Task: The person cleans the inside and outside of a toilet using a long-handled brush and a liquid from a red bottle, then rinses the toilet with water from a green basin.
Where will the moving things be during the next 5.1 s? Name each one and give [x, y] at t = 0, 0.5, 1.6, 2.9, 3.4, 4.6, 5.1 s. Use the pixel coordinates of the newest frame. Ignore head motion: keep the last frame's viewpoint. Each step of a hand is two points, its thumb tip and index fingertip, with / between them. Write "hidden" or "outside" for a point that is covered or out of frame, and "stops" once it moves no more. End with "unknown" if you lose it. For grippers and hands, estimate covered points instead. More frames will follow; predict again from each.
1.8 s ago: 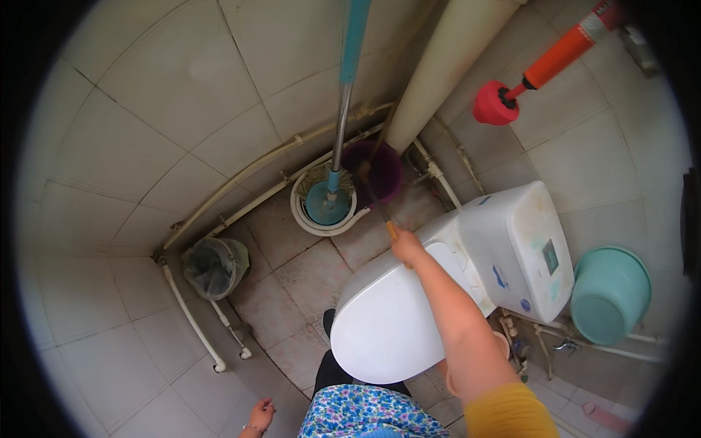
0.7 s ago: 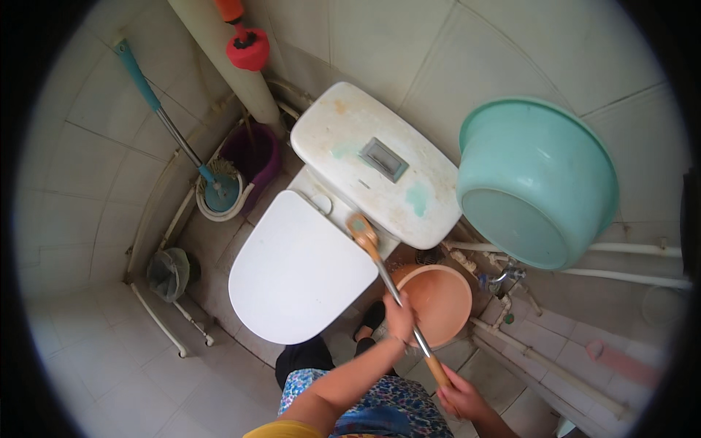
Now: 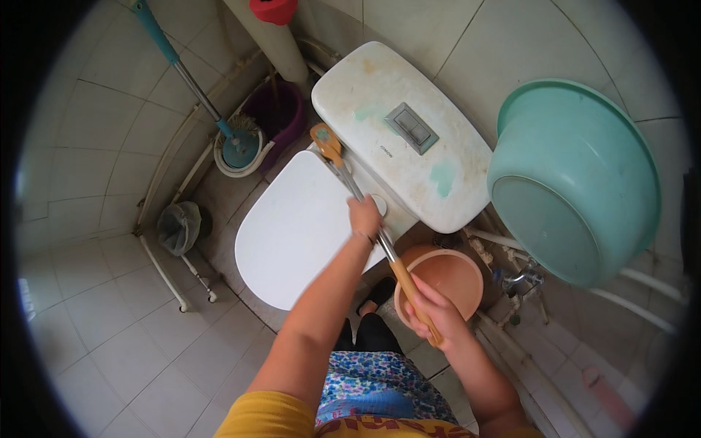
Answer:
long-handled orange brush: [379, 233] [383, 263] [425, 290] [431, 285] [421, 269] [384, 237] [308, 235]
left hand: [369, 201]/[368, 210] [386, 228]/[378, 234] [431, 282]/[423, 286] [432, 266]/[424, 273] [420, 252]/[415, 258] [382, 209]/[379, 215] [330, 197]/[330, 203]
right hand: [420, 305]/[412, 285] [424, 334]/[419, 312] [453, 379]/[453, 359] [471, 362]/[467, 341] [468, 345]/[464, 325] [420, 314]/[417, 293] [282, 302]/[294, 285]

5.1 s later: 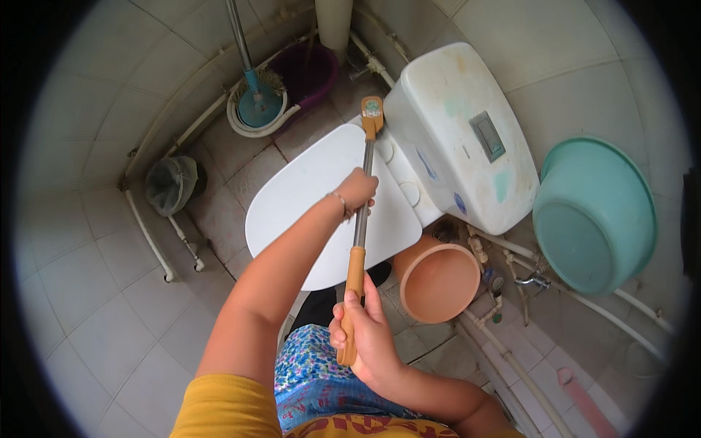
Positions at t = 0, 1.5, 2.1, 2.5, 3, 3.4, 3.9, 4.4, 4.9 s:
long-handled orange brush: [361, 219] [399, 254] [429, 274] [407, 277] [402, 272] [394, 306] [403, 308] [374, 310] [363, 293]
left hand: [377, 181]/[374, 187] [404, 212]/[394, 216] [436, 253]/[425, 259] [406, 251]/[395, 252] [401, 245]/[390, 247] [389, 283]/[379, 281] [400, 280]/[391, 283] [367, 282]/[364, 286] [355, 258]/[350, 262]
right hand: [350, 293]/[353, 274] [397, 325]/[402, 305] [445, 359]/[443, 343] [442, 345]/[436, 332] [434, 342]/[426, 331] [437, 365]/[433, 353] [442, 370]/[438, 358] [417, 366]/[409, 354] [405, 353]/[396, 349]

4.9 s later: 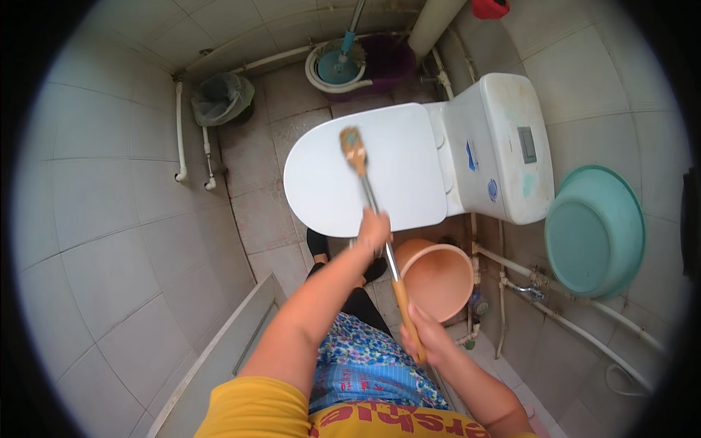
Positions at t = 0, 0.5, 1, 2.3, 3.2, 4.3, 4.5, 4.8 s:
long-handled orange brush: [384, 241] [395, 84] [366, 76] [390, 232] [358, 274] [388, 303] [411, 306] [398, 287]
left hand: [384, 211]/[376, 216] [296, 200]/[291, 195] [261, 249]/[259, 245] [385, 198]/[388, 207] [349, 241]/[350, 250] [385, 273]/[379, 281] [416, 275]/[409, 284] [401, 253]/[393, 262]
right hand: [411, 308]/[399, 305] [405, 112]/[406, 110] [376, 91]/[376, 90] [411, 307]/[416, 282] [395, 341]/[395, 314] [407, 378]/[411, 352] [422, 385]/[432, 362] [401, 364]/[410, 342]

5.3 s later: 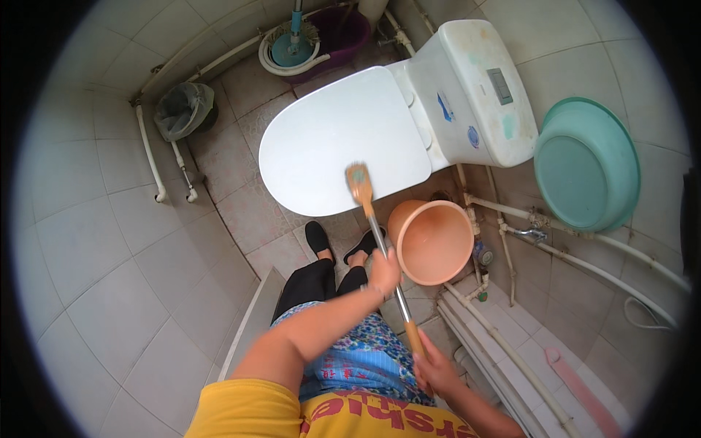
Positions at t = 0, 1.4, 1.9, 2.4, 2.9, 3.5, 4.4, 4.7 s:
long-handled orange brush: [392, 274] [444, 250] [510, 244] [504, 169] [501, 188] [495, 110] [490, 103] [465, 128]
left hand: [395, 247]/[388, 257] [451, 210]/[445, 218] [521, 202]/[504, 204] [498, 125]/[482, 127] [499, 148]/[482, 147] [487, 73]/[475, 82] [486, 74]/[475, 82] [459, 97]/[449, 105]
right hand: [415, 353]/[418, 328] [439, 340]/[451, 315] [490, 347]/[496, 313] [517, 283]/[515, 247] [528, 317]/[524, 268] [539, 185]/[523, 161] [526, 178]/[513, 160] [503, 246]/[495, 207]

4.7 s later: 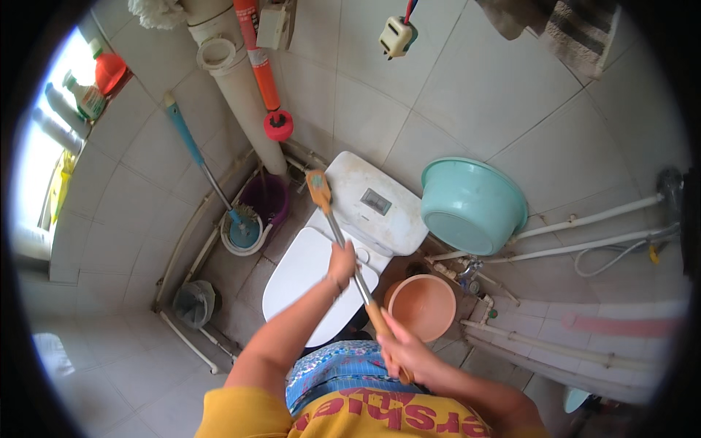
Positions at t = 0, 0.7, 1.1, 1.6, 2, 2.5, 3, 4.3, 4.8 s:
long-handled orange brush: [356, 274] [349, 273] [318, 273] [261, 271] [257, 224] [266, 241] [308, 251] [275, 251] [278, 258]
left hand: [353, 241]/[352, 246] [360, 260]/[354, 263] [340, 246]/[336, 250] [273, 251]/[275, 260] [202, 278]/[203, 279] [273, 241]/[285, 248] [331, 232]/[332, 215] [293, 251]/[291, 252] [300, 254]/[297, 254]
right hand: [381, 340]/[384, 314] [348, 361]/[362, 335] [282, 330]/[306, 313] [251, 298]/[262, 294] [257, 234]/[261, 235] [243, 318]/[258, 308] [269, 302]/[287, 293] [220, 319]/[247, 314] [227, 320]/[251, 315]

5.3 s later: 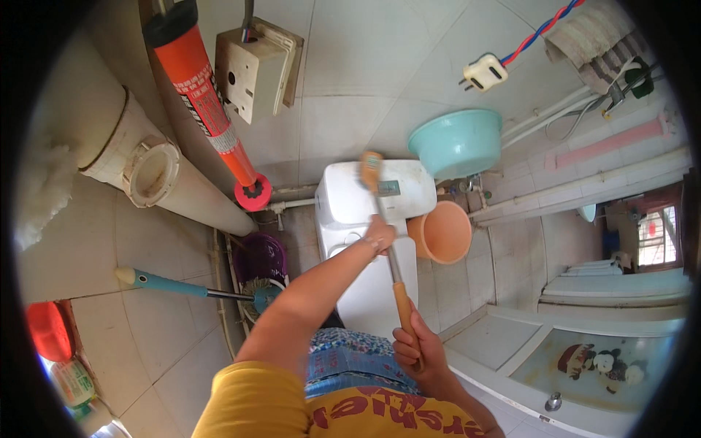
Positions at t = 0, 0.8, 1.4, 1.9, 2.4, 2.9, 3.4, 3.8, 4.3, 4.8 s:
long-handled orange brush: [392, 258] [389, 254] [421, 241] [432, 252] [455, 257] [469, 244] [448, 245] [449, 244] [447, 243] [435, 276]
green plastic basin: [457, 142] [457, 142] [457, 142] [457, 142] [469, 163] [352, 228] [349, 228] [401, 280] [391, 282] [403, 281]
left hand: [392, 228]/[383, 226] [389, 222]/[387, 222] [417, 216]/[413, 219] [430, 155]/[416, 139] [455, 145]/[452, 137] [302, 231]/[300, 223] [296, 254]/[289, 253] [359, 322]/[369, 321] [362, 313]/[368, 303] [431, 241]/[422, 232]
right hand: [414, 314]/[399, 301] [414, 304]/[403, 290] [435, 293]/[427, 283] [444, 324]/[439, 312] [466, 310]/[470, 289] [473, 291]/[473, 272] [467, 299]/[470, 281] [465, 301]/[468, 280] [461, 304]/[466, 285] [464, 334]/[454, 318]

